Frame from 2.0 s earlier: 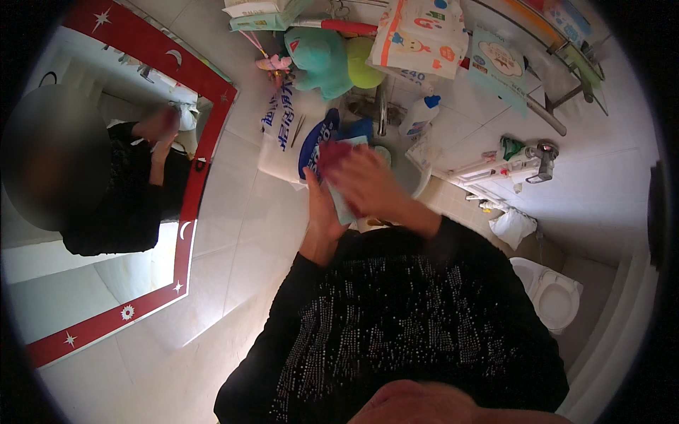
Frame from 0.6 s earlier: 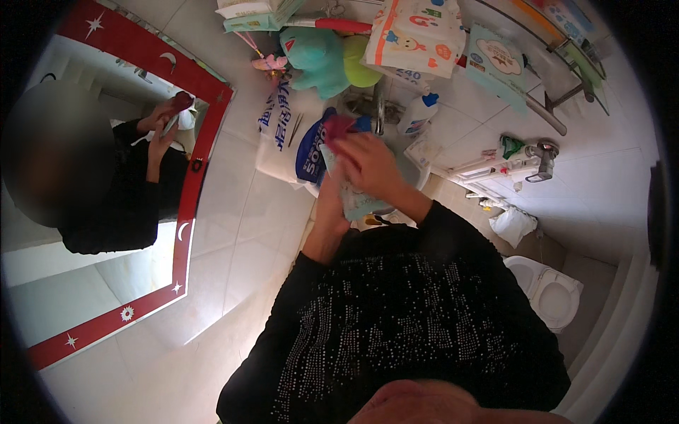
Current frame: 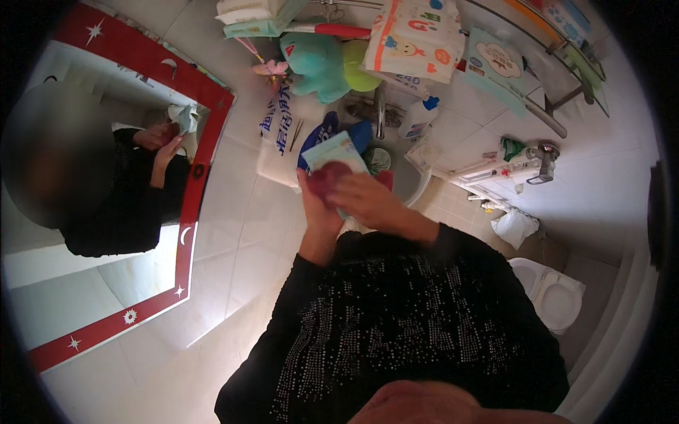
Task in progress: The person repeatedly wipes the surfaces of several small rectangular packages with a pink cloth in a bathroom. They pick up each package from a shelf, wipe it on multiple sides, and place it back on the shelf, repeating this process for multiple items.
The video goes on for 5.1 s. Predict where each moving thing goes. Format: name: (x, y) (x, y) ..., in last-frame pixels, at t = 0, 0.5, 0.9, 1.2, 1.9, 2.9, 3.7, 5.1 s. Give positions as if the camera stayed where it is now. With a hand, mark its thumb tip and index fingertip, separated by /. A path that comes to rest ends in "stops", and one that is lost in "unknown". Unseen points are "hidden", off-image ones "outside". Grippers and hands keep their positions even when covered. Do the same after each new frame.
dark pink cloth: (330, 180) (330, 190) (375, 157) (343, 162) (324, 183) (330, 182) (375, 162) (368, 160)
thin light teal packet: (337, 164) (323, 166) (339, 178) (331, 189) (337, 169) (339, 168) (338, 175) (348, 168)
left hand: (301, 170)/(331, 154) (301, 167)/(318, 156) (321, 165)/(335, 157) (312, 168)/(331, 150) (303, 174)/(331, 155) (302, 171)/(328, 165) (323, 171)/(339, 155) (327, 156)/(355, 147)
right hand: (344, 204)/(335, 193) (347, 211)/(335, 200) (382, 146)/(372, 135) (345, 196)/(331, 178) (332, 206)/(318, 191) (335, 216)/(321, 202) (374, 138)/(363, 132) (358, 165)/(358, 142)

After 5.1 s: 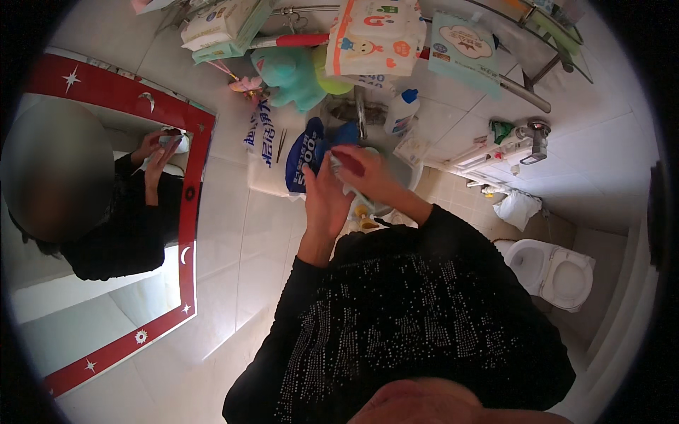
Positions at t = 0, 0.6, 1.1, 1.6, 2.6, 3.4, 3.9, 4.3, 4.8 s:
dark pink cloth: (349, 163) (379, 155) (381, 204) (433, 212) (430, 175) (420, 189) (420, 193) (377, 200) (398, 165)
thin light teal packet: (335, 173) (360, 185) (346, 190) (423, 134) (460, 39) stops
white rectangular pack: (215, 25) (215, 25) (215, 25) (215, 25) (215, 25) (215, 19) (193, 66) (345, 171) (354, 191)
left hand: (307, 165)/(336, 152) (340, 167)/(332, 159) (328, 167)/(323, 164) (422, 93)/(421, 52) (431, 71)/(448, 50) (239, 25)/(178, 39) (213, 74)/(141, 89) (381, 226)/(323, 184) (324, 186)/(344, 171)
right hand: (340, 170)/(338, 147) (364, 144)/(358, 138) (369, 210)/(373, 200) (436, 176)/(416, 170) (446, 135)/(424, 132) (437, 159)/(417, 158) (438, 165)/(417, 164) (364, 155)/(346, 158) (414, 138)/(402, 127)

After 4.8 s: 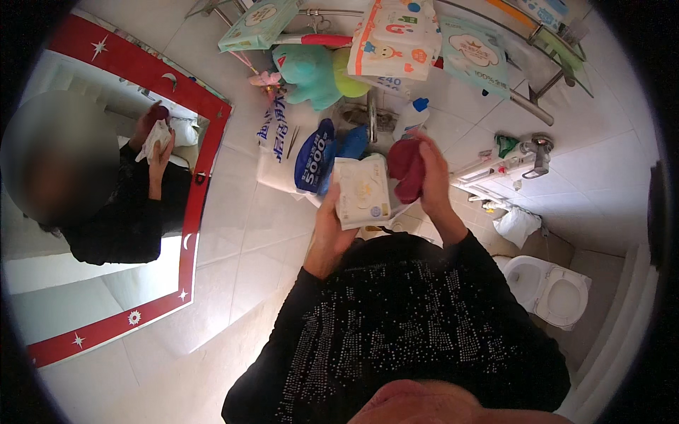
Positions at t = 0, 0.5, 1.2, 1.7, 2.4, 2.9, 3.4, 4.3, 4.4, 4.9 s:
dark pink cloth: (406, 169) (370, 172) (341, 176) (376, 168) (346, 156) (347, 180) (351, 223) (369, 172) (391, 181) (395, 192)
white rectangular pack: (362, 191) (363, 201) (368, 172) (357, 190) (353, 199) (351, 200) (349, 184) (358, 199) (353, 192) (319, 179)
left hand: (333, 183)/(354, 171) (339, 177)/(359, 168) (335, 178)/(349, 168) (335, 179)/(350, 169) (325, 168)/(356, 157) (337, 175)/(357, 170) (323, 173)/(354, 164) (358, 198)/(352, 172) (344, 193)/(340, 171) (300, 178)/(314, 159)
right hand: (424, 144)/(412, 133) (368, 185)/(359, 165) (355, 207)/(342, 191) (376, 169)/(371, 157) (360, 179)/(351, 162) (358, 208)/(343, 195) (361, 234)/(348, 226) (368, 178)/(361, 167) (392, 162)/(385, 158) (401, 165)/(386, 164)

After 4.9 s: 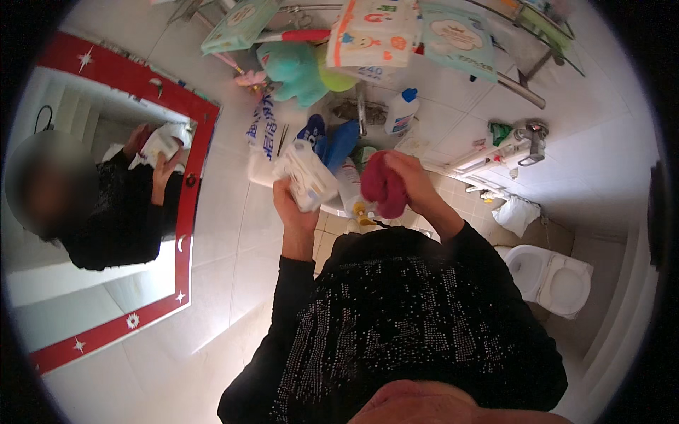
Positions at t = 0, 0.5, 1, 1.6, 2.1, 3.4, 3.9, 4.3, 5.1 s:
dark pink cloth: (383, 184) (338, 175) (340, 155) (343, 163) (376, 153) (345, 137) (335, 163) (326, 183) (332, 171)
white rectangular pack: (307, 176) (333, 197) (335, 182) (332, 186) (320, 169) (330, 170) (320, 170) (323, 160) (323, 157)
left hand: (288, 177)/(301, 157) (311, 172)/(333, 159) (311, 170)/(328, 157) (307, 172)/(337, 159) (294, 166)/(315, 148) (302, 163)/(325, 150) (302, 172)/(322, 157) (307, 168)/(327, 157) (309, 163)/(327, 152)
right hand: (388, 157)/(372, 157) (339, 177)/(321, 169) (351, 155)/(338, 142) (339, 164)/(326, 145) (384, 127)/(370, 122) (354, 153)/(341, 139) (344, 191)/(328, 178) (341, 206)/(326, 194) (346, 195)/(336, 189)

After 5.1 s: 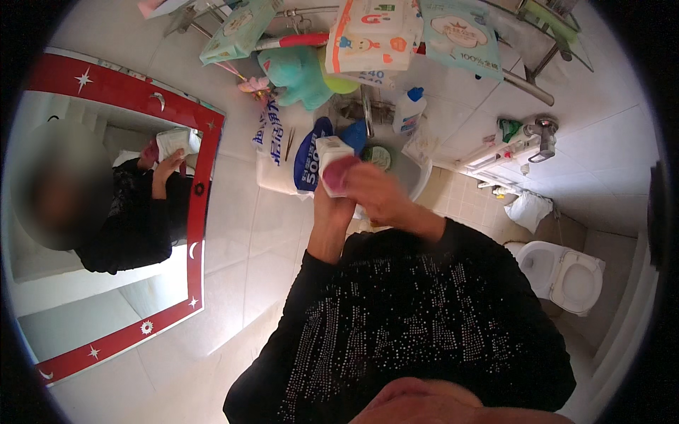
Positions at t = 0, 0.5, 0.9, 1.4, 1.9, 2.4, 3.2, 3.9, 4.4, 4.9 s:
dark pink cloth: (342, 174) (345, 162) (371, 148) (376, 153) (349, 158) (394, 163) (394, 198) (422, 212) (422, 179) (434, 179)
white rectangular pack: (333, 159) (344, 197) (346, 172) (352, 173) (361, 185) (365, 171) (334, 156) (407, 169) (425, 147) (424, 144)
left hand: (319, 166)/(337, 154) (327, 173)/(346, 160) (346, 183)/(333, 160) (350, 186)/(340, 164) (317, 161)/(344, 148) (346, 169)/(352, 157) (298, 155)/(303, 133) (399, 167)/(389, 150) (420, 140)/(411, 133) (376, 152)/(373, 145)
right hand: (356, 199)/(346, 192) (360, 182)/(338, 169) (378, 162)/(364, 146) (384, 162)/(371, 152) (352, 187)/(343, 164) (382, 160)/(381, 142) (387, 204)/(379, 181) (418, 187)/(411, 190) (423, 158)/(419, 168) (435, 153)/(430, 168)

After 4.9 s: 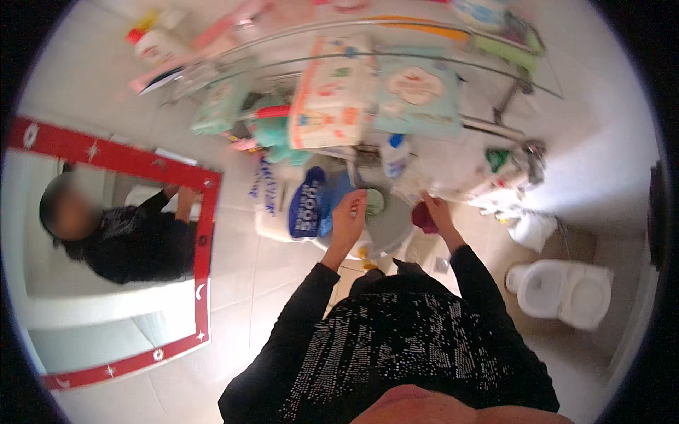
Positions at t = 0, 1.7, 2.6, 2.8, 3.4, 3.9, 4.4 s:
dark pink cloth: (424, 217) (364, 210) (324, 208) (352, 198) (325, 235) (350, 221) (348, 214)
thick mint green pack: (221, 104) (324, 245) (343, 252) (326, 244) (313, 254) (314, 242) (340, 253)
left hand: (361, 200)/(359, 192) (296, 233)/(325, 217) (309, 235)/(336, 222) (295, 235)/(325, 218) (291, 242)/(307, 227) (280, 225)/(307, 208) (323, 226)/(350, 219)
right hand: (423, 192)/(420, 207) (369, 192)/(352, 192) (332, 228)/(326, 218) (351, 187)/(341, 185) (322, 242)/(322, 220) (347, 240)/(343, 222) (351, 195)/(346, 192)

